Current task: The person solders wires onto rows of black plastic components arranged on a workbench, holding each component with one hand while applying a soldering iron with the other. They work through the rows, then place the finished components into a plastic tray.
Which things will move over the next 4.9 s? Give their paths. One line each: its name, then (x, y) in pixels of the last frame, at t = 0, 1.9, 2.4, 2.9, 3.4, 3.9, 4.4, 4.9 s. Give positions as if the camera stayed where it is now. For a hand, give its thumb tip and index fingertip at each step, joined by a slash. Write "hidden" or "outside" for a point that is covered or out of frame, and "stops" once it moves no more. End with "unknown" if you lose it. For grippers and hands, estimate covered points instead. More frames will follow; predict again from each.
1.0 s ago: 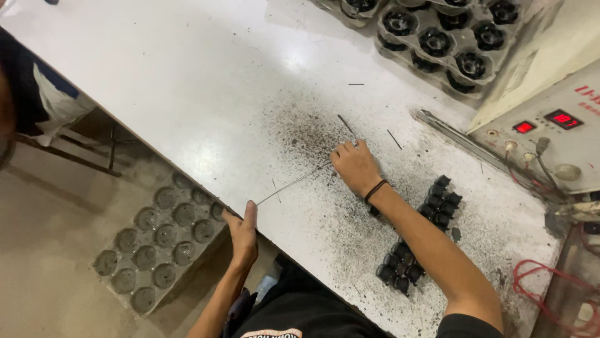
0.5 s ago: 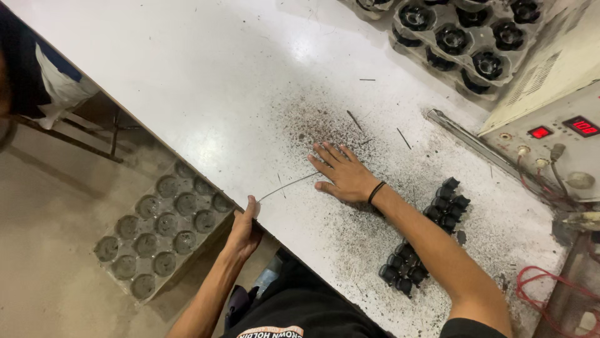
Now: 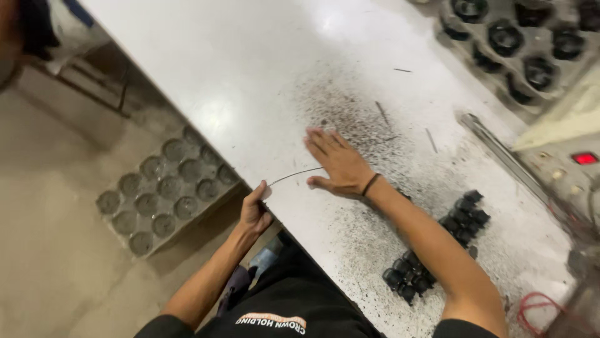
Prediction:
clear plastic tray: (164, 192) hidden (282, 121) (307, 110) stops
bunch of black plastic components: hidden (401, 208) (436, 201) (416, 164) stops
bunch of black plastic components: (468, 203) (468, 203) (466, 203) (464, 202) (448, 142) (412, 107) stops
bunch of black plastic components: (451, 223) (451, 223) (451, 223) (451, 223) (451, 223) (451, 223) (447, 199) (411, 62)
right hand: (306, 182)/(309, 137) (390, 216)/(387, 196) (431, 205)/(428, 196) (463, 204)/(443, 192) (449, 156)/(445, 140) (452, 237)/(431, 224) (445, 211)/(431, 197) (448, 137)/(423, 134)

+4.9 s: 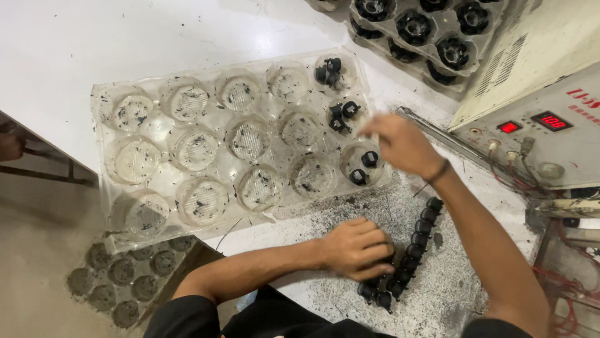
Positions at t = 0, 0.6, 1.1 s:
bunch of black plastic components: hidden (387, 257) (406, 180)
bunch of black plastic components: (373, 277) (372, 289) (380, 233)
left hand: (392, 272)/(382, 254) (368, 307)/(373, 288) (379, 241)/(385, 227)
right hand: (383, 138)/(360, 142) (388, 260)/(376, 249) (404, 187)/(392, 171)

